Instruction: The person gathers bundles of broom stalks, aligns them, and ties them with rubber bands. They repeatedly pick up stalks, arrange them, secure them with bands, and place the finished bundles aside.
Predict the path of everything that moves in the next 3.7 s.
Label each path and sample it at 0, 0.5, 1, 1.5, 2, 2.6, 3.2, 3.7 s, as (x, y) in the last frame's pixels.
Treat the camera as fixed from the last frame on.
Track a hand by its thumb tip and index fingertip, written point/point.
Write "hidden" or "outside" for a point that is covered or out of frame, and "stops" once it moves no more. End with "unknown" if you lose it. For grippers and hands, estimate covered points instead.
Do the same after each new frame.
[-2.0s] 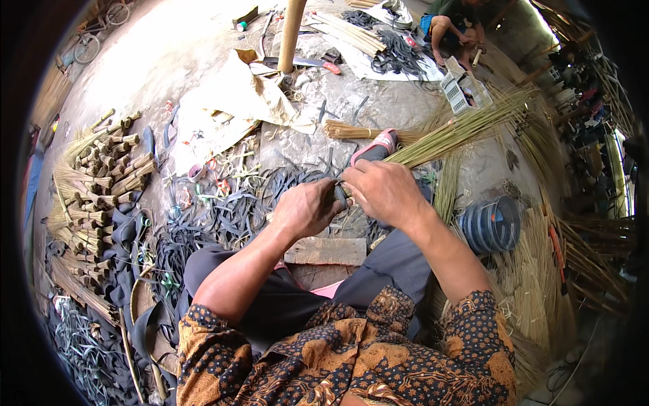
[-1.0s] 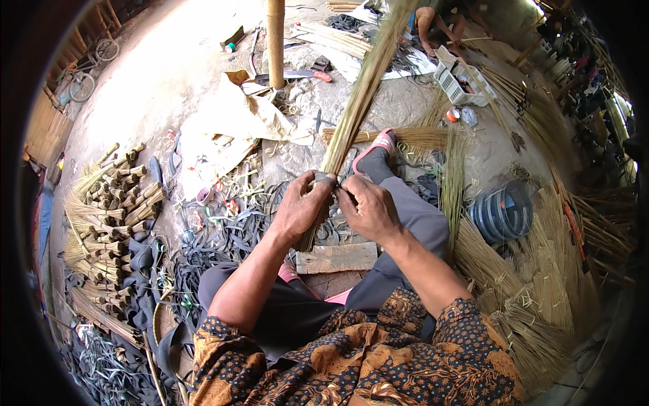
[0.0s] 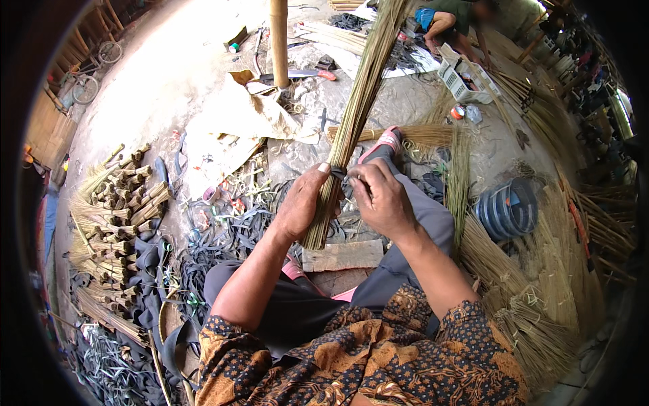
broom stalk bundle: (357, 107) (302, 109) (328, 89) (330, 120) (288, 144) (294, 126) (51, 254) (80, 299)
black rubber strip: (338, 173) (335, 209) (356, 220) (373, 226) hidden hidden hidden hidden
left hand: (332, 173)/(339, 181) (342, 147)/(337, 164) (375, 168)/(361, 159) (363, 146)/(354, 158) (347, 218)/(344, 222) (332, 219)/(324, 211) (91, 223)/(97, 226) (267, 131)/(268, 137)
right hand: (351, 187)/(357, 170) (323, 246)/(332, 247) (337, 240)/(340, 237) (383, 236)/(387, 207) (431, 233)/(433, 225) (433, 228)/(434, 223) (434, 224)/(436, 220) (436, 224)/(438, 220)

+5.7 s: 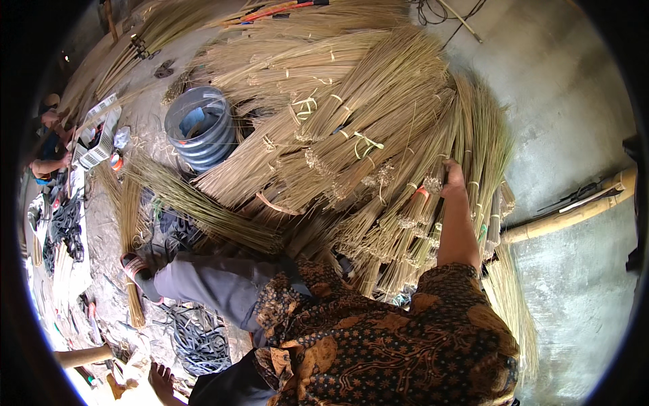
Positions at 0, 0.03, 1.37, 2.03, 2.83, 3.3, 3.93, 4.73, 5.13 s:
broom stalk bundle: (456, 137) (455, 137) (132, 326) (104, 211) (123, 218) (107, 352) (174, 330) (181, 327) (185, 326)
left hand: (147, 360)/(154, 360) (147, 360)/(154, 359) (95, 318)/(104, 309) (194, 301)/(153, 269) (127, 356)/(108, 354) (162, 369)/(167, 374) (216, 324)/(224, 324) (218, 332)/(220, 327) (219, 333)/(222, 328)
right hand: (443, 157)/(437, 163) (443, 156)/(437, 162) (217, 310)/(208, 293) (129, 272)/(129, 246) (343, 87)/(338, 87) (278, 126)/(275, 128) (205, 337)/(218, 334) (210, 330)/(215, 331) (213, 329)/(219, 323)

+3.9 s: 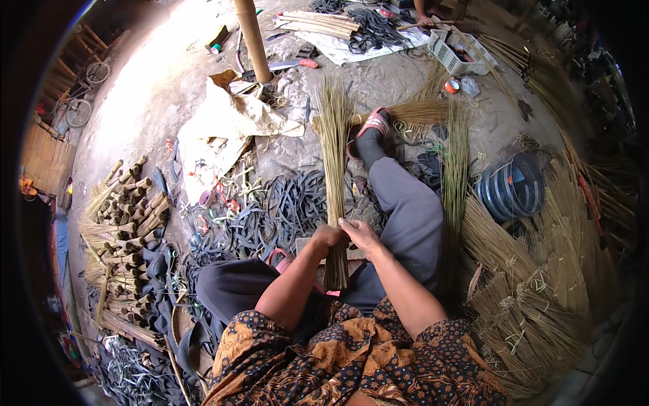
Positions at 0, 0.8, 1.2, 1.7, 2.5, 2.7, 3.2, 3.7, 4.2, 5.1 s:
broom stalk bundle: (335, 178) (341, 188) (340, 190) (336, 191) (328, 176) (325, 155) (397, 163) (371, 146) (343, 153) (404, 143)
thin pale stalk bunch: hidden hidden hidden (353, 193) (478, 169) (466, 188) (476, 190) hidden hidden hidden
left hand: (349, 227)/(348, 234) (346, 232)/(348, 233) (343, 232)/(345, 234) (343, 231)/(346, 234) (340, 218)/(334, 224) (341, 207)/(333, 213) (382, 249)/(373, 243) (367, 220)/(367, 210) (364, 225)/(360, 216) (380, 249)/(374, 249)
right hand: (339, 218)/(343, 232) (344, 222)/(341, 226) (342, 224)/(344, 226) (345, 222)/(341, 229) (460, 187)/(462, 187) (455, 223)/(466, 226) (429, 168)/(418, 145) (344, 188)/(340, 177) (335, 209)/(334, 199) (367, 190)/(362, 192)

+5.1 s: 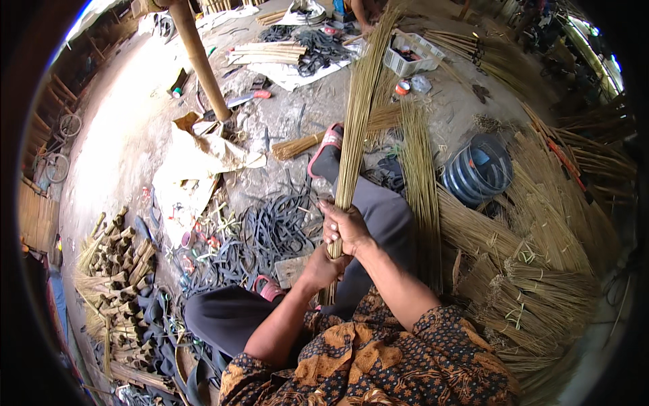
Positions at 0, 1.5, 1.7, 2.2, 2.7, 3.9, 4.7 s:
broom stalk bundle: (352, 152) (216, 176) (216, 171) (249, 154) (272, 157) (344, 194) (315, 143)
black rubber strip: hidden hidden (306, 227) (287, 215) (253, 209) (284, 266) (260, 218)
left hand: (351, 257)/(345, 258) (227, 208)/(219, 208) (226, 207)/(218, 206) (241, 213)/(229, 214) (251, 214)/(242, 219) (301, 291)/(309, 284) (279, 239)/(275, 226)
right hand: (323, 203)/(320, 206) (309, 223)/(313, 228) (305, 214)/(305, 216) (291, 214)/(285, 222) (262, 221)/(259, 224) (284, 252)/(284, 241) (260, 240)/(266, 245)

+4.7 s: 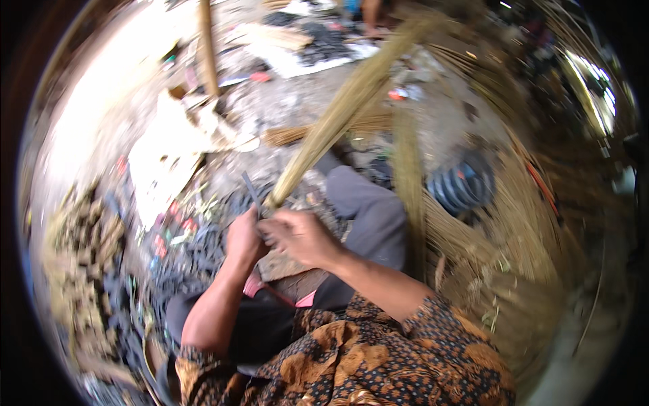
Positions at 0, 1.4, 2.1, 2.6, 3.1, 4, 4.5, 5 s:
broom stalk bundle: (324, 132) (328, 150) (299, 142) (299, 129) (325, 139) (302, 143) (351, 179) (319, 144)
black rubber strip: (259, 203) (284, 200) (267, 202) (268, 198) (281, 211) (285, 199) (320, 214) (271, 203)
left hand: (274, 228)/(270, 214) (288, 213)/(281, 210) (264, 205)/(255, 200) (269, 213)/(265, 212) (297, 222)/(278, 224) (286, 197)/(273, 211) (321, 229)/(321, 235) (286, 215)/(272, 212)
right hand: (263, 226)/(266, 233) (274, 197)/(281, 200) (265, 212)/(266, 217) (309, 224)/(313, 229) (302, 212)/(303, 211) (325, 215)/(328, 227) (319, 205)/(312, 203) (272, 205)/(261, 186)

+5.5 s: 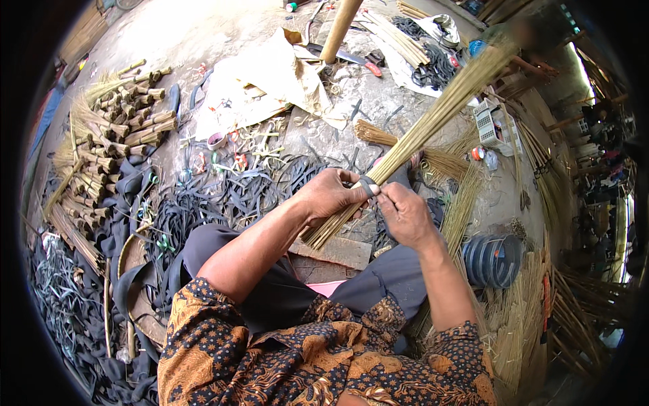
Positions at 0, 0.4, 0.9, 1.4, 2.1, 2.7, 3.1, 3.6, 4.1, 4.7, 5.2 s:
broom stalk bundle: (411, 142) (397, 116) (402, 119) (377, 126) (378, 130) (311, 154) (134, 74) hidden hidden hidden hidden
greenish loose stalk bunch: (459, 213) (459, 213) (459, 213) (459, 213) (459, 213) (459, 213) (459, 213) (459, 213) (468, 239) (462, 237) (500, 237)
black rubber strip: (366, 186) (362, 171) (361, 171) (373, 214) (384, 229) hidden hidden hidden hidden hidden hidden
left hand: (378, 190)/(369, 193) (367, 172)/(363, 175) (366, 177)/(365, 173) (411, 153)/(398, 163) (403, 164)/(388, 181) (332, 235)/(328, 233) (188, 117)/(188, 113) (136, 99)/(145, 99) (251, 123)/(246, 124) (245, 136)/(240, 140) (364, 187)/(360, 179)
right hand: (380, 197)/(385, 197) (370, 188)/(379, 185) (377, 189)/(388, 176) (346, 253)/(348, 254) (374, 240)/(380, 210) (402, 247)/(403, 239) (402, 245)/(402, 238) (444, 257)/(450, 256) (419, 267)/(432, 279) (413, 262)/(414, 268) (444, 263)/(444, 253)

